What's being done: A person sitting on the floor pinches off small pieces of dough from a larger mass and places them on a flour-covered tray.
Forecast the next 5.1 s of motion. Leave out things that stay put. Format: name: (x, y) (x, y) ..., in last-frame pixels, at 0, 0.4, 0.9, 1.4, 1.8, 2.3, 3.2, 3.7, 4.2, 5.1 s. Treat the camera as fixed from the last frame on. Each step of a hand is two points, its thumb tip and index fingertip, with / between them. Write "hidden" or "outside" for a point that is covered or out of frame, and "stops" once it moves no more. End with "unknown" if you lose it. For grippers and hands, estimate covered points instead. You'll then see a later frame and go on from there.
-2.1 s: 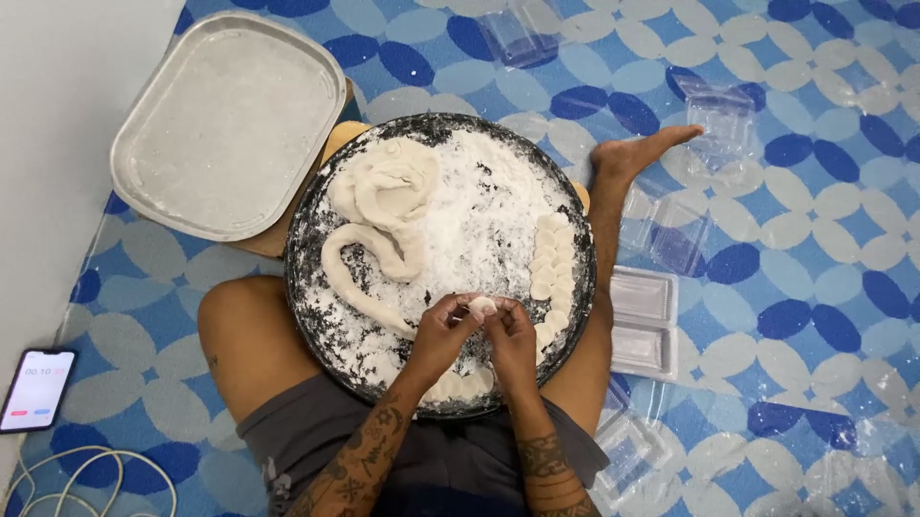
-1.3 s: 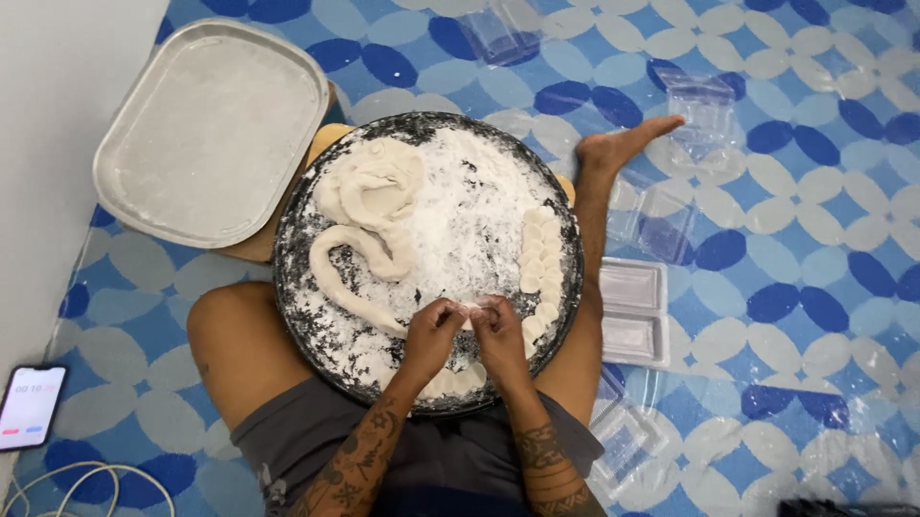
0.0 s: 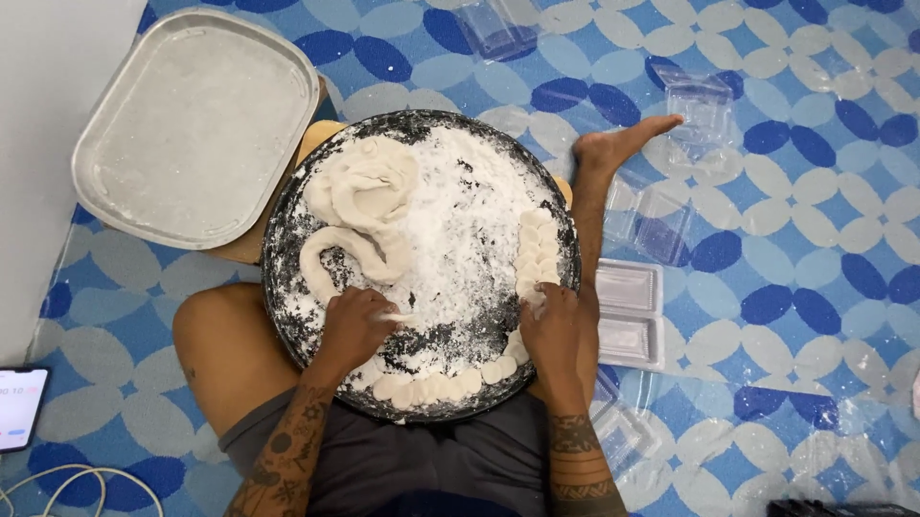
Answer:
small dough piece: hidden hidden hidden (439, 324) (473, 317) (445, 315) (430, 309) (430, 312) (452, 316) (423, 310)
left hand: (395, 326)/(394, 317) (408, 314)/(404, 306) (421, 325)/(425, 316) (412, 309)/(417, 299) (396, 299)/(387, 291) (433, 318)/(438, 310) (416, 303)/(410, 293) (419, 310)/(429, 301) (420, 303)/(423, 296) (405, 298)/(416, 303)
right hand: (528, 305)/(540, 290) (496, 309)/(506, 294) (423, 325)/(423, 318) (428, 325)/(426, 326) (468, 318)/(458, 317) (459, 321)/(450, 319) (436, 327)/(441, 301) (442, 322)/(438, 312) (457, 322)/(457, 316) (427, 321)/(425, 303)

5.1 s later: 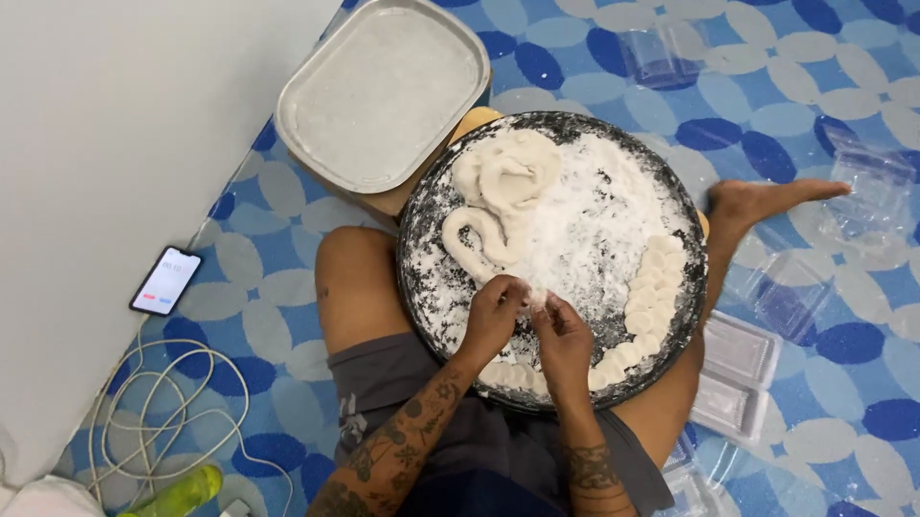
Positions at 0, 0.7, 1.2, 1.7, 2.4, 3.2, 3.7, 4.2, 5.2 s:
small dough piece: (536, 299) (542, 292) (546, 300) (539, 303) (552, 312) (565, 306) (541, 297) (547, 305) (556, 314)
left hand: (523, 283)/(530, 292) (538, 305)/(541, 279) (539, 306)/(544, 292) (541, 310)/(538, 298) (547, 320)/(548, 314) (566, 316)/(561, 290) (541, 299)/(539, 285) (542, 303)/(542, 294) (549, 318)/(555, 313)
right hand: (539, 310)/(541, 293) (547, 301)/(555, 290) (552, 307)/(568, 294) (549, 302)/(552, 305) (563, 306)/(543, 308) (579, 300)/(579, 301) (557, 301)/(539, 302) (545, 309)/(552, 293) (571, 312)/(566, 317)

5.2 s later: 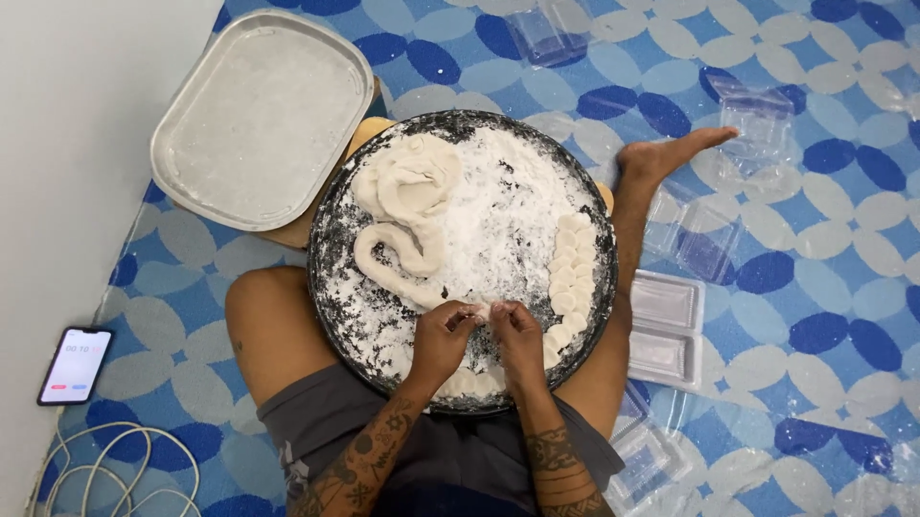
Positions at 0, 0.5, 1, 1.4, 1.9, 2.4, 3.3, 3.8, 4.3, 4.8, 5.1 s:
left hand: (477, 317)/(482, 311) (487, 327)/(485, 321) (474, 310)/(473, 310) (483, 310)/(481, 302) (463, 300)/(466, 312) (468, 308)/(470, 307) (478, 313)/(475, 310) (479, 306)/(487, 312) (467, 304)/(472, 297) (461, 297)/(471, 306) (458, 302)/(466, 312)
right hand: (497, 306)/(493, 312) (504, 310)/(498, 304) (485, 312)/(486, 300) (509, 295)/(500, 290) (466, 307)/(472, 291) (470, 315)/(482, 295) (491, 311)/(486, 301) (492, 311)/(489, 297) (484, 312)/(490, 293) (480, 311)/(477, 302) (471, 316)/(469, 300)

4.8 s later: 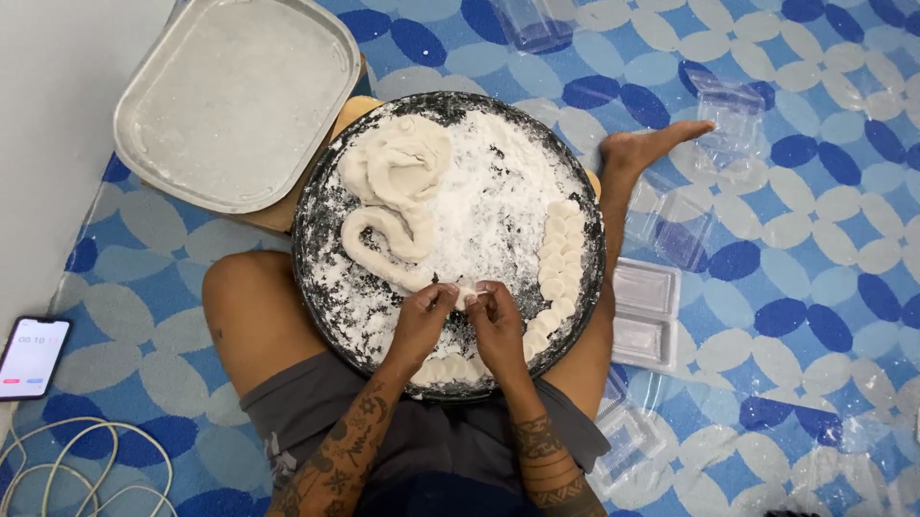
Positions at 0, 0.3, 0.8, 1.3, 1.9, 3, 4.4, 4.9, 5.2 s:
small dough piece: (464, 297) (461, 298) (465, 298) (469, 296) (468, 297) (556, 297) hidden hidden hidden
left hand: (455, 284)/(464, 292) (451, 288)/(458, 298) (461, 295)/(471, 301) (468, 293)/(474, 294) (466, 297)/(462, 294) (459, 300)/(462, 284) (439, 303)/(445, 284) stops
right hand: (473, 297)/(469, 289) (465, 303)/(461, 287) (477, 302)/(468, 288) (474, 299)/(478, 296) (470, 308)/(476, 291) (554, 303)/(555, 295) (453, 315)/(459, 283) (443, 297)/(446, 296) (450, 306)/(448, 299)

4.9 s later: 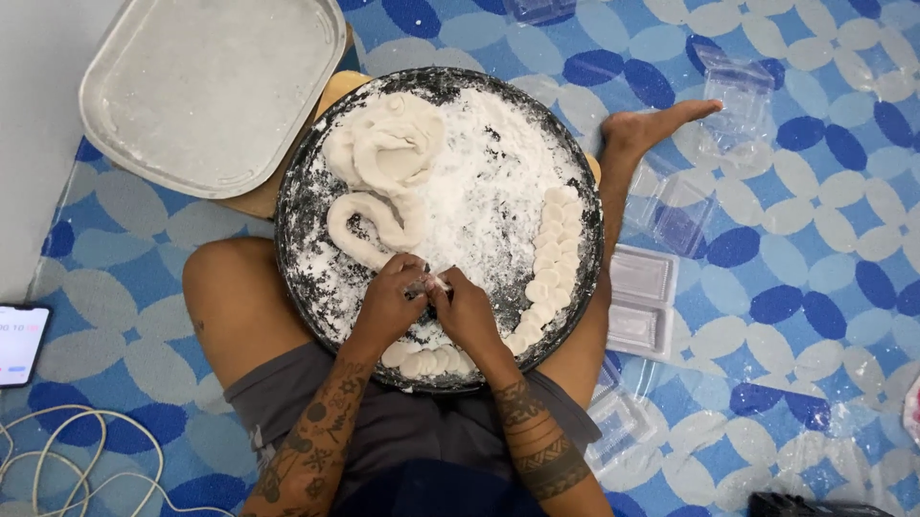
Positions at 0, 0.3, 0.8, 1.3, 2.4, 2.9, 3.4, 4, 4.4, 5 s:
small dough piece: hidden hidden (443, 288) (454, 308) (461, 297) (460, 293) (461, 289) (459, 289) (459, 293) (457, 284)
left hand: (430, 287)/(431, 279) (434, 293)/(432, 280) (436, 291)/(435, 280) (427, 267)/(423, 263) (452, 301)/(450, 293) (457, 300)/(453, 291) (457, 287)/(457, 282) (455, 295)/(457, 284) (455, 300)/(463, 288) (452, 292)/(458, 284)
right hand: (432, 289)/(435, 286) (439, 297)/(438, 290) (445, 297)/(449, 297) (447, 312)/(449, 322) (471, 303)/(472, 287) (455, 298)/(462, 287) (461, 289)/(467, 279) (469, 290)/(463, 281) (463, 293)/(456, 291) (472, 280)/(466, 280)

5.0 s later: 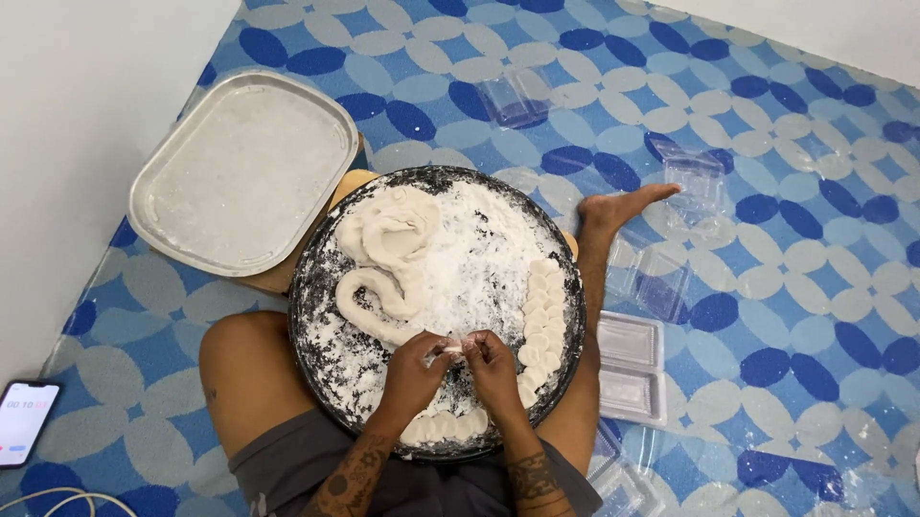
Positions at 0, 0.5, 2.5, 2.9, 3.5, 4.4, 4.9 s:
small dough piece: (456, 348) (461, 345) hidden hidden (448, 344) (479, 340) (472, 349)
left hand: (451, 355)/(456, 347) (453, 356)/(454, 344) (473, 360)/(466, 312) (447, 345)/(449, 307) (416, 312)/(424, 290) (463, 356)/(465, 346) (454, 356)/(456, 349)
right hand: (469, 343)/(464, 344) (460, 343)/(461, 332) (534, 321)/(500, 293) (487, 344)/(475, 307) (473, 353)/(451, 322) (476, 342)/(472, 330) (466, 350)/(466, 343)

